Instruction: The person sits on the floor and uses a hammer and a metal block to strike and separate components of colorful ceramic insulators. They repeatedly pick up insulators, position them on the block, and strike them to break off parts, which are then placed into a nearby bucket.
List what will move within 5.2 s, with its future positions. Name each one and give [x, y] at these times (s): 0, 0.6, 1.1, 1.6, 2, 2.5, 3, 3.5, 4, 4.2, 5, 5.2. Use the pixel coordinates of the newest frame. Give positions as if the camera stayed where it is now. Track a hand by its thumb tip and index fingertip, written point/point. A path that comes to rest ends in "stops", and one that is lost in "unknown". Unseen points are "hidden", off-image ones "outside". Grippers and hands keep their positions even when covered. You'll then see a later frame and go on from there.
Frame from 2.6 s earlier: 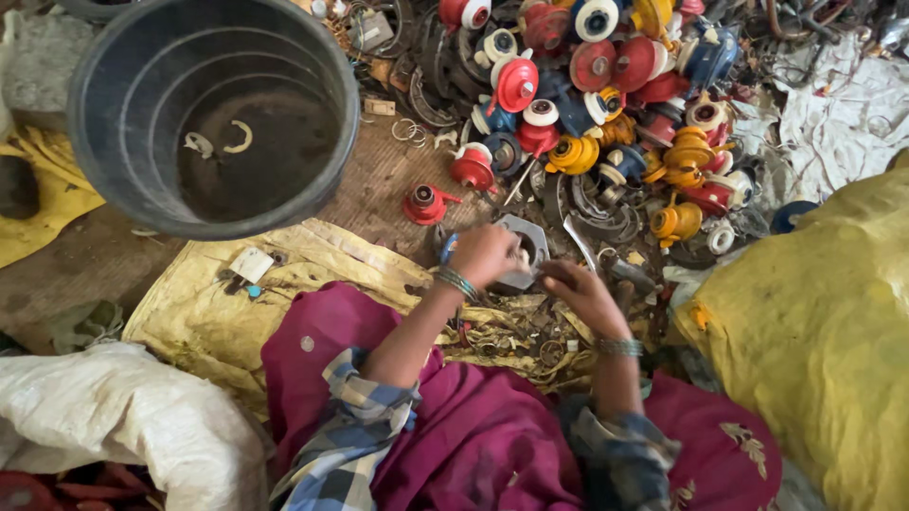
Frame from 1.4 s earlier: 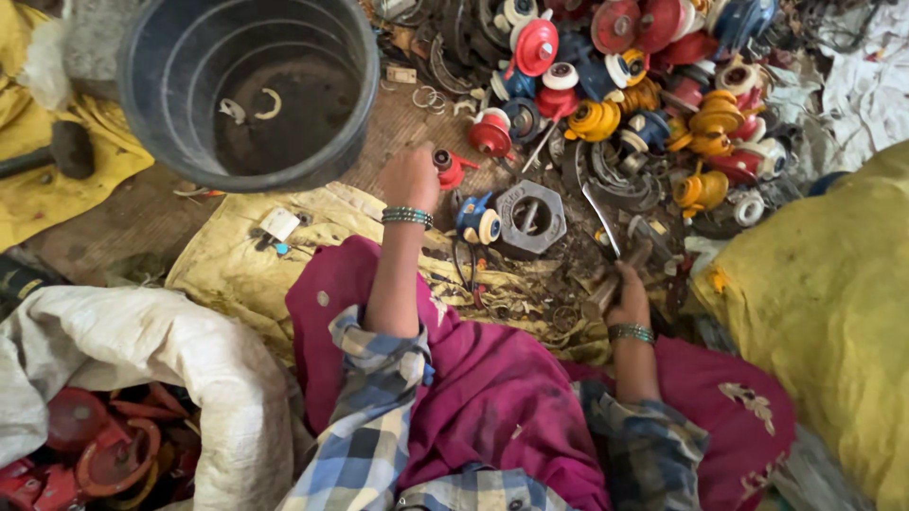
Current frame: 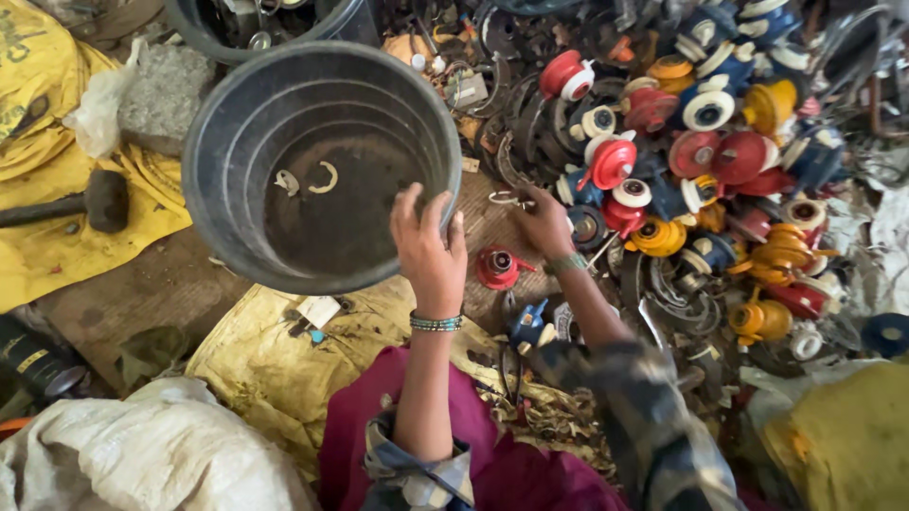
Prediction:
bunch of metal rings: [506, 197] [657, 368] [678, 405] [654, 395] [650, 401] [643, 402] [638, 402] [637, 399] hidden hidden hidden hidden
thin metal ring: hidden hidden [610, 368] [586, 360] [586, 353] [597, 328] [492, 253] [363, 160] stops
left hand: [461, 217]/[447, 196] [640, 363]/[644, 345] [654, 387]/[656, 383] [628, 374]/[629, 362] [627, 374]/[631, 366] [614, 345]/[608, 343] [491, 260]/[492, 260] [633, 420]/[662, 380] [493, 149]/[426, 127] [558, 237]/[495, 175] [531, 307]/[510, 303] [522, 299]/[507, 298]
right hand: [507, 208]/[512, 189] [668, 381]/[668, 358] [691, 403]/[678, 384] [661, 402]/[659, 375] [658, 413]/[654, 383] [659, 409]/[646, 384] [658, 412]/[640, 384] [646, 406]/[634, 382] [647, 411]/[632, 390] [632, 412]/[620, 392] [671, 404]/[675, 390] [653, 393]/[636, 383]

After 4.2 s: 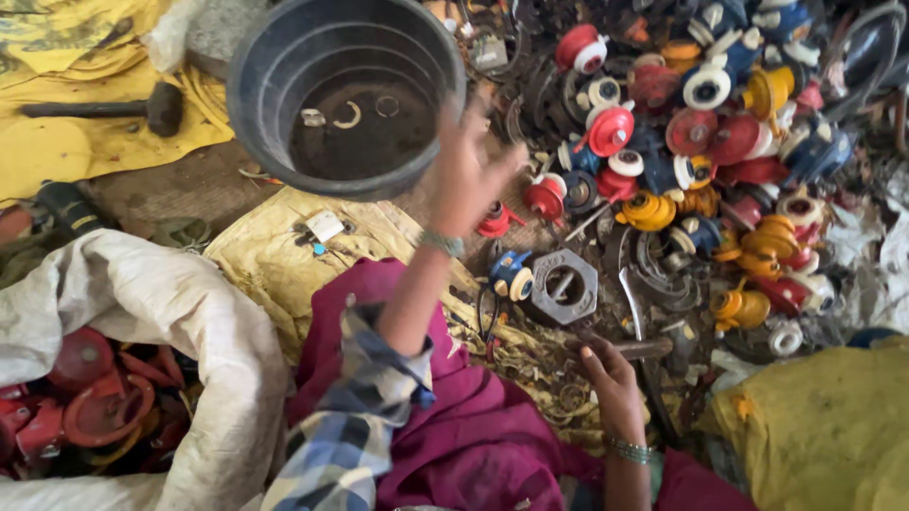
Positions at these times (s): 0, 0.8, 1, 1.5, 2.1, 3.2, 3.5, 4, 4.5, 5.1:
wooden-handled hammer: [633, 349] [633, 349] [623, 352] [621, 353] [639, 370] [590, 317] [827, 400] [631, 302] [574, 301] [775, 320]
blue insulator with cream cap: [511, 275] [511, 278] [510, 279] [538, 266] stops
left hand: [524, 150]/[478, 89] [516, 258]/[498, 254] [509, 250]/[496, 248] [540, 253]/[525, 242] [522, 292]/[521, 239] [522, 289]/[517, 248] stops
right hand: [588, 353]/[582, 337] [631, 362]/[640, 354] [618, 354]/[605, 345] [621, 349]/[609, 343] [656, 344]/[644, 344] [561, 352]/[588, 341] [708, 357]/[741, 356] [588, 341]/[618, 332] [559, 336]/[584, 324] [640, 328]/[660, 322]

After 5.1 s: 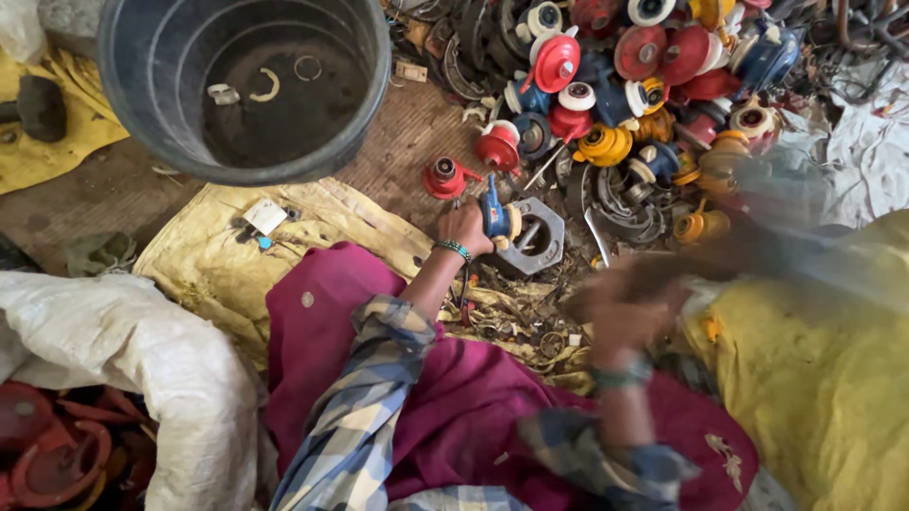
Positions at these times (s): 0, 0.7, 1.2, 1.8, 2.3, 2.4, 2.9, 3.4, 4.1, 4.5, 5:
wooden-handled hammer: [739, 248] [786, 276] [821, 280] [621, 248] [544, 248] [552, 248] [564, 280] [563, 281] [643, 271] [545, 260] [754, 265]
left hand: [490, 244]/[472, 204] [493, 243]/[476, 204] [494, 245]/[475, 206] [496, 239]/[480, 213] [498, 229]/[480, 200] [493, 231]/[480, 203] [504, 219]/[490, 210] [495, 242]/[484, 200] [494, 241]/[477, 223] [495, 237]/[484, 199] [497, 237]/[478, 220]
right hand: [608, 273]/[628, 264] [651, 266]/[686, 257] [674, 276]/[719, 274] [579, 299]/[610, 284] [529, 285]/[553, 275] [532, 294]/[555, 287] [545, 320]/[562, 315] [542, 317]/[563, 312] [579, 303]/[610, 297] [530, 299]/[555, 282] [610, 278]/[642, 266]

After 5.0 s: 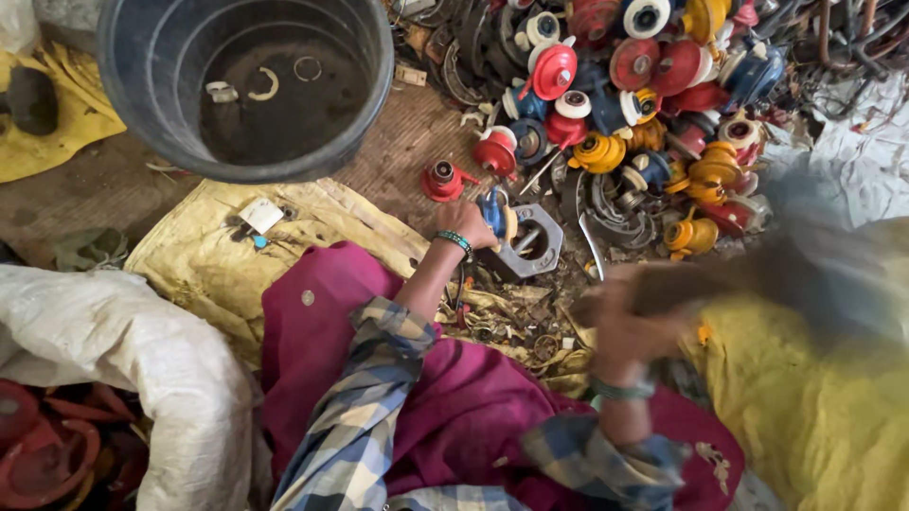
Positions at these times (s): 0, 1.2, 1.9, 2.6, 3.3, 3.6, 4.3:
wooden-handled hammer: [746, 270] [571, 291] [570, 291] [569, 297] [606, 282] [728, 273] [771, 285]
blue insulator with cream cap: [497, 216] [481, 199] [492, 206] [494, 213] [500, 221] stops
left hand: [493, 240]/[475, 224] [476, 221]/[462, 189] [490, 228]/[477, 188] [508, 223]/[493, 190] [491, 250]/[486, 194] stops
right hand: [606, 280]/[637, 269] [550, 329]/[560, 320] [550, 326]/[561, 320] [545, 323]/[551, 315] [572, 321]/[588, 313] [614, 300]/[658, 290] [622, 287]/[655, 284]

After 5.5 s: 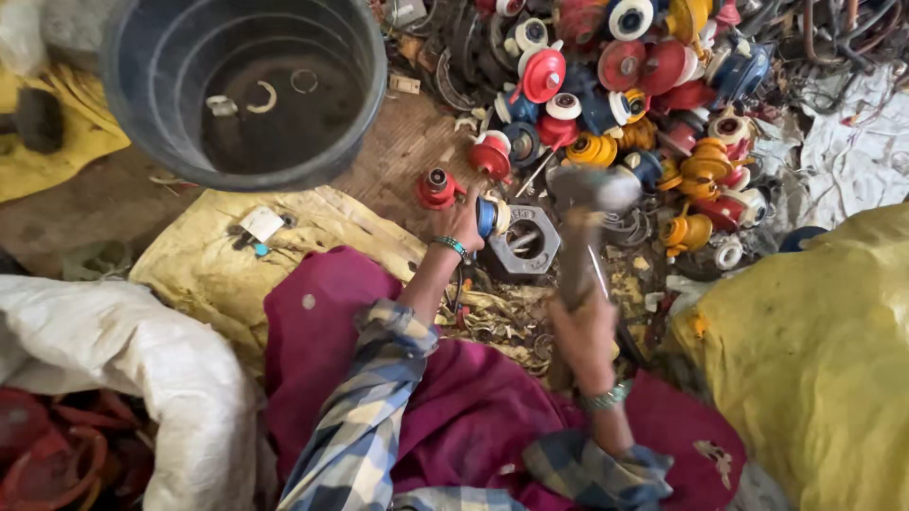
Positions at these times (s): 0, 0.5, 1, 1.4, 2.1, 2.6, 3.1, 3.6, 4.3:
wooden-handled hammer: [579, 241] [527, 257] [787, 272] [564, 276] [541, 287] [543, 280] [576, 247] [731, 238] [636, 251]
blue insulator with cream cap: [490, 217] [492, 206] [472, 216] [485, 221] [488, 207] [490, 224] [490, 222] [490, 219] [483, 249]
left hand: [479, 240]/[478, 183] [484, 224]/[476, 177] [480, 235]/[458, 200] [484, 181]/[462, 207] [505, 235]/[487, 175] [496, 248]/[481, 202] [491, 257]/[485, 211] [492, 254]/[475, 191] [490, 262]/[475, 234]
right hand: [553, 298]/[575, 284] [516, 302]/[532, 291] [663, 271]/[700, 264] [537, 317]/[548, 308] [523, 317]/[526, 313] [527, 318]/[544, 304] [549, 288]/[573, 274] [625, 278]/[646, 268] [597, 301]/[613, 288]

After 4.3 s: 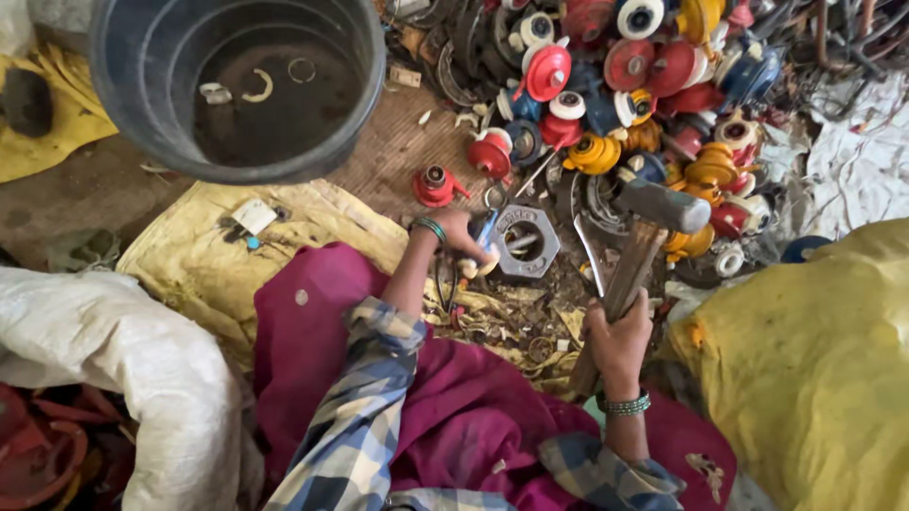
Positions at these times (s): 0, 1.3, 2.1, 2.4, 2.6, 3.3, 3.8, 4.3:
wooden-handled hammer: [636, 258] [579, 270] [594, 250] [681, 246] [542, 264] [571, 296] [565, 304] [566, 304]
blue insulator with cream cap: [480, 250] [490, 224] [492, 224] [492, 223] [473, 215] [472, 226] [476, 224] [485, 217]
left hand: [487, 264]/[472, 234] [487, 256]/[476, 194] [486, 256]/[473, 198] [486, 251]/[472, 200] [470, 208]/[470, 195] [481, 214]/[464, 201] [478, 200]/[468, 194] [492, 204]/[478, 200]
right hand: [594, 308]/[611, 296] [545, 313]/[565, 301] [560, 310]/[586, 294] [581, 286]/[614, 274] [524, 307]/[543, 295] [548, 327]/[553, 319] stops

